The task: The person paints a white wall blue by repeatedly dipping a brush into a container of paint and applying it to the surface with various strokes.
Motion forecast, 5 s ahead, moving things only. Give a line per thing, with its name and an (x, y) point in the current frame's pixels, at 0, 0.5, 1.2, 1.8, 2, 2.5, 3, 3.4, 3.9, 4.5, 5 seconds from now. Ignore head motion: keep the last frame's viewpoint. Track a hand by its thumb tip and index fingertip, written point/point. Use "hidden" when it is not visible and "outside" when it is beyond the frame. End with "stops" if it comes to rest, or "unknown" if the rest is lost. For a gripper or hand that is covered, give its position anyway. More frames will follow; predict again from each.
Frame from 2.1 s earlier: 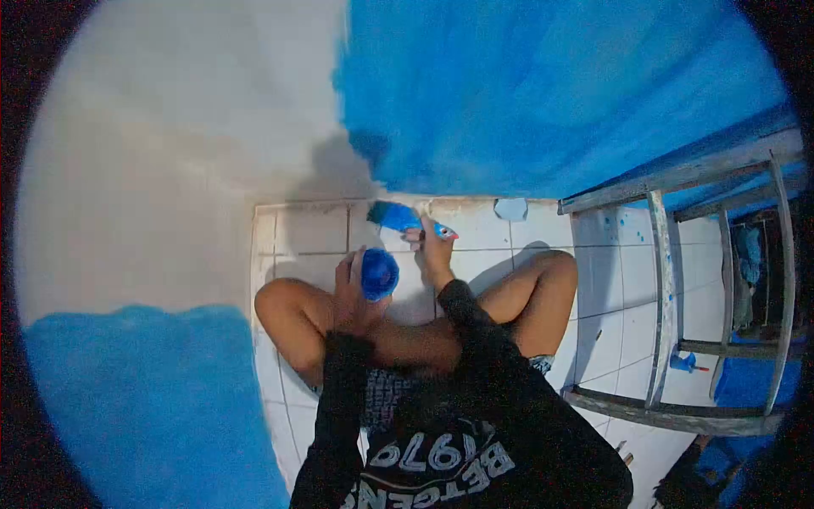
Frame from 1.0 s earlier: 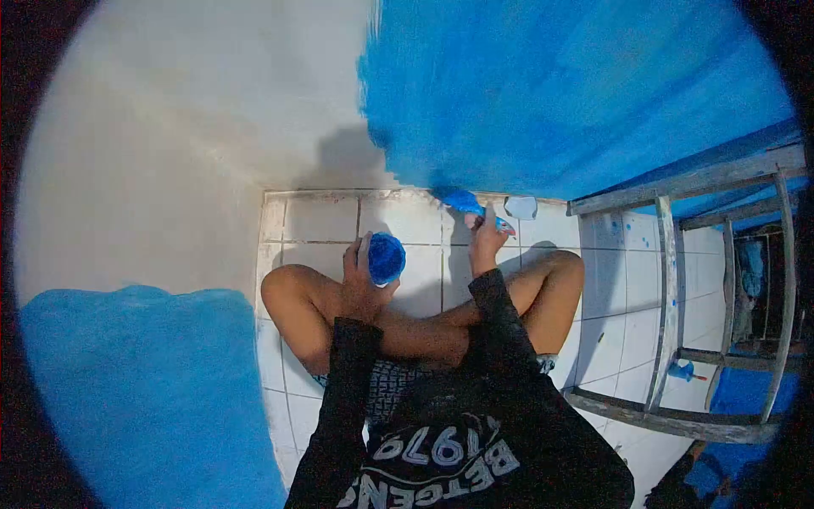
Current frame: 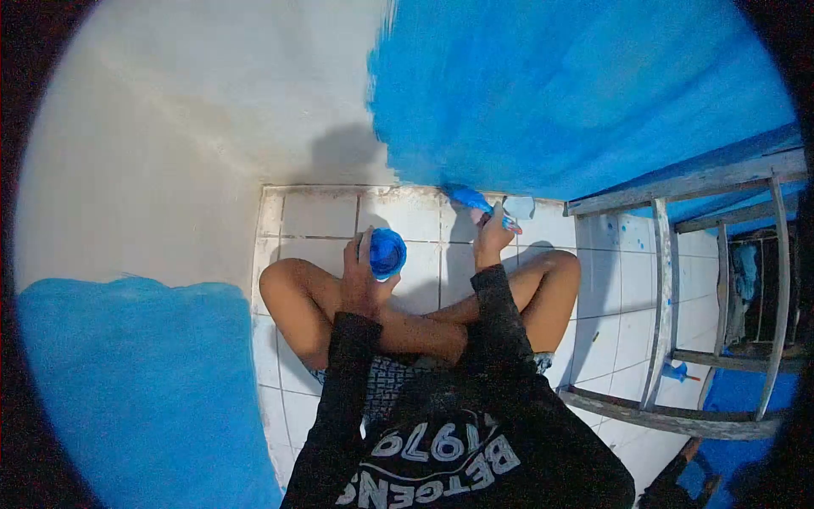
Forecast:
blue paintbrush with red-tipped handle: (481, 205) (417, 205) (435, 203) (408, 205) (428, 205) (481, 203) (448, 218) (408, 197) (415, 184) (407, 195) (405, 177)
right hand: (498, 202)/(494, 211) (430, 201)/(428, 203) (446, 227)/(430, 209) (417, 230)/(407, 223) (440, 225)/(419, 214) (495, 225)/(477, 211) (468, 238)/(447, 226) (416, 214)/(406, 207) (432, 203)/(410, 186) (416, 214)/(406, 200) (417, 201)/(407, 186)

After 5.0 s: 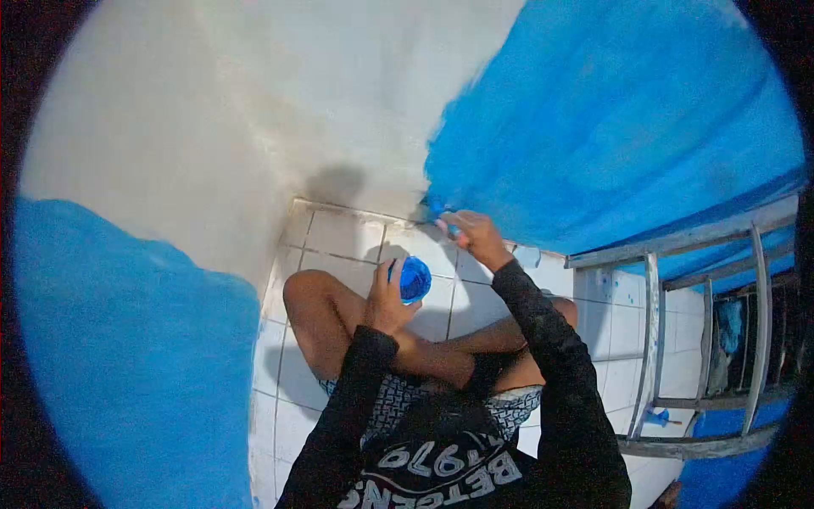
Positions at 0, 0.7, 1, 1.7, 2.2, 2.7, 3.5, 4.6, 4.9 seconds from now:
blue paintbrush with red-tipped handle: (441, 214) (432, 216) (450, 214) (441, 232) (431, 228) (432, 232) (437, 217) (532, 129) (435, 205)
right hand: (448, 236)/(442, 222) (445, 233)/(433, 216) (453, 229)/(452, 216) (447, 240)/(447, 230) (433, 238)/(435, 232) (432, 238)/(435, 230) (438, 229)/(439, 220) (518, 155)/(528, 139) (442, 232)/(431, 219)

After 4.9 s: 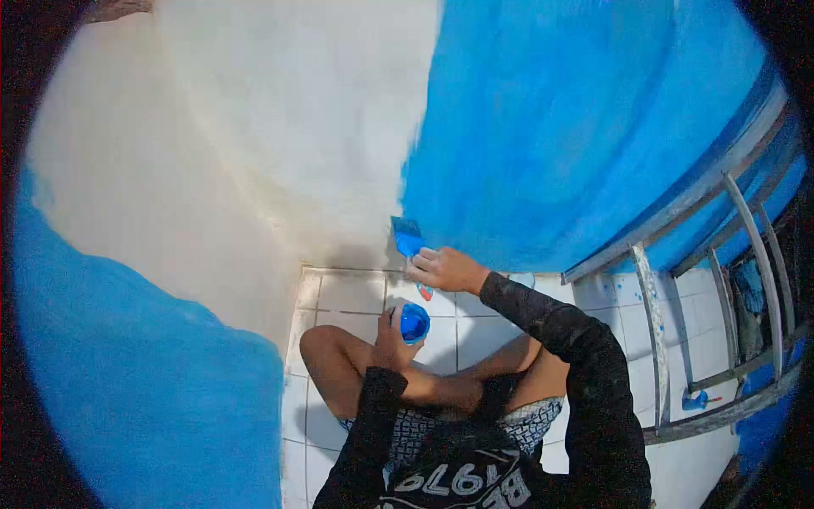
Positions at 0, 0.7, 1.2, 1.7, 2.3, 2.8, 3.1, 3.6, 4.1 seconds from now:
blue paintbrush with red-tipped handle: (412, 251) (406, 275) (443, 162) (464, 67) (500, 137) (513, 185) (521, 194) (603, 62) (494, 256)
small cup of blue paint: (411, 323) (413, 323) (412, 323) (413, 323) (416, 327) (436, 327) stops
left hand: (420, 340)/(401, 304) (422, 341)/(401, 304) (422, 340)/(402, 303) (423, 340)/(404, 304) (424, 342)/(408, 306) (439, 345)/(431, 304) (441, 344)/(429, 305) (447, 344)/(430, 306) (449, 341)/(430, 304)
right hand: (422, 272)/(410, 263) (417, 285)/(406, 278) (456, 172)/(445, 159) (473, 109)/(458, 92) (520, 152)/(503, 139) (518, 226)/(509, 201) (531, 216)/(526, 208) (596, 97)/(597, 76) (498, 281)/(492, 264)

